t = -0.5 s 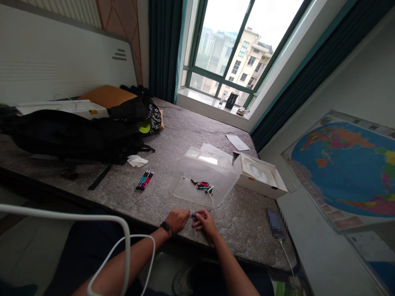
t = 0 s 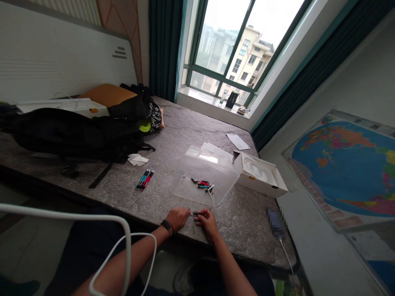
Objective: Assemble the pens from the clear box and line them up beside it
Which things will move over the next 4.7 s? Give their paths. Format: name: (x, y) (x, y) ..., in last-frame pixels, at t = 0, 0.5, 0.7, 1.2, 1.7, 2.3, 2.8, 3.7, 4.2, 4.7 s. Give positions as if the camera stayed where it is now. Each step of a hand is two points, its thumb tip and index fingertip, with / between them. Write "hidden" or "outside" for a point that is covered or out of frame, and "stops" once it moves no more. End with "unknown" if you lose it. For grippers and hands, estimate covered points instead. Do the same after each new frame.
left hand: (190, 213)/(187, 215) (190, 213)/(190, 213) (190, 214)/(192, 213) (189, 213)/(188, 215) (191, 215)/(192, 214) (188, 210)/(189, 211) (190, 213)/(190, 214) (188, 212)/(190, 209) (185, 215)/(190, 207) (184, 220)/(192, 207)
right hand: (197, 214)/(200, 214) (204, 210)/(204, 209) (201, 211)/(201, 210) (207, 209)/(207, 207) (200, 212)/(200, 208) (209, 204)/(211, 201) (194, 208)/(193, 211) (202, 197)/(202, 201) (190, 211)/(190, 216) unknown

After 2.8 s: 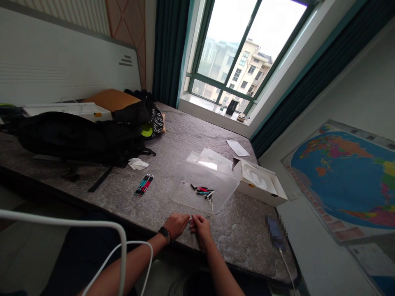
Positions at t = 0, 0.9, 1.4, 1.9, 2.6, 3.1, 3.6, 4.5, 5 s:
left hand: (189, 220)/(188, 221) (187, 219)/(189, 215) (184, 222)/(189, 213) (182, 227)/(191, 214) (186, 215)/(187, 209) (187, 216)/(187, 212) (193, 213)/(190, 211) (189, 218)/(190, 215) (188, 222)/(188, 214)
right hand: (193, 215)/(192, 218) (202, 204)/(201, 208) (189, 218)/(189, 223) unknown

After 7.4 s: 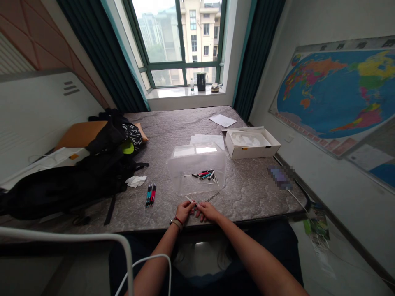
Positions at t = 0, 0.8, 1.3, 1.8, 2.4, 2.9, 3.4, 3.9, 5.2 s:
left hand: (195, 203)/(195, 202) (195, 203)/(192, 202) (195, 201)/(188, 198) (187, 198)/(184, 200) (188, 198)/(187, 200) (187, 197)/(190, 200) (190, 199)/(190, 198) (198, 205)/(195, 206) (191, 202)/(192, 207)
right hand: (195, 206)/(197, 210) (197, 204)/(198, 209) (197, 205)/(198, 209) (194, 215)/(194, 214) (192, 202)/(194, 203) (200, 195)/(199, 195) (208, 188)/(208, 188) (194, 205)/(197, 206) (209, 205)/(210, 207)

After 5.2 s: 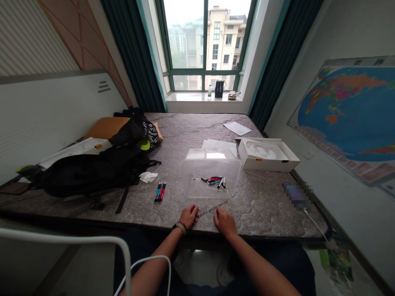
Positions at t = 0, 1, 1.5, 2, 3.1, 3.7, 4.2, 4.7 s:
red pen: (162, 192) (166, 189) (206, 212) stops
left hand: (198, 207)/(198, 212) (168, 189)/(166, 191) (204, 215)/(205, 215) (209, 214)/(210, 213) (209, 212)/(209, 211) stops

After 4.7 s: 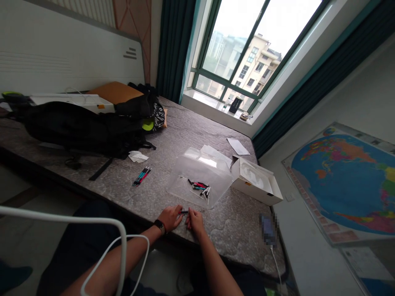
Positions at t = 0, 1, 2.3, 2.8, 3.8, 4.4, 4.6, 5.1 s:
black pen grip: (186, 212) (187, 212) (190, 212) (198, 210) (195, 216) (189, 212) (189, 212) hidden
right hand: (190, 206)/(188, 216) (190, 208)/(190, 214) (191, 213)/(193, 212) (201, 213)/(202, 211) (200, 213)/(201, 214) (187, 212)/(187, 212) (189, 212)/(188, 213) (200, 199)/(201, 195)

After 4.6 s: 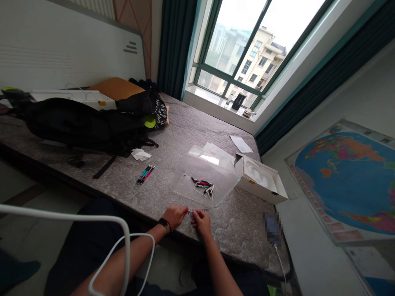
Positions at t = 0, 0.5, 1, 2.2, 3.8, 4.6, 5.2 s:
red pen: (186, 211) (186, 210) (187, 210) (186, 212) (188, 211) (179, 206) (187, 211)
left hand: (186, 212)/(188, 213) (185, 211)/(187, 212) (185, 211)/(187, 212) (186, 212)/(186, 210) (192, 204)/(189, 206) (184, 200)/(182, 200) (191, 212)/(189, 214)
right hand: (193, 212)/(193, 213) (204, 199)/(206, 195) (193, 209)/(190, 210) (192, 213)/(193, 207) (192, 209)/(191, 213) (194, 214)/(192, 211) (194, 210)/(188, 216)

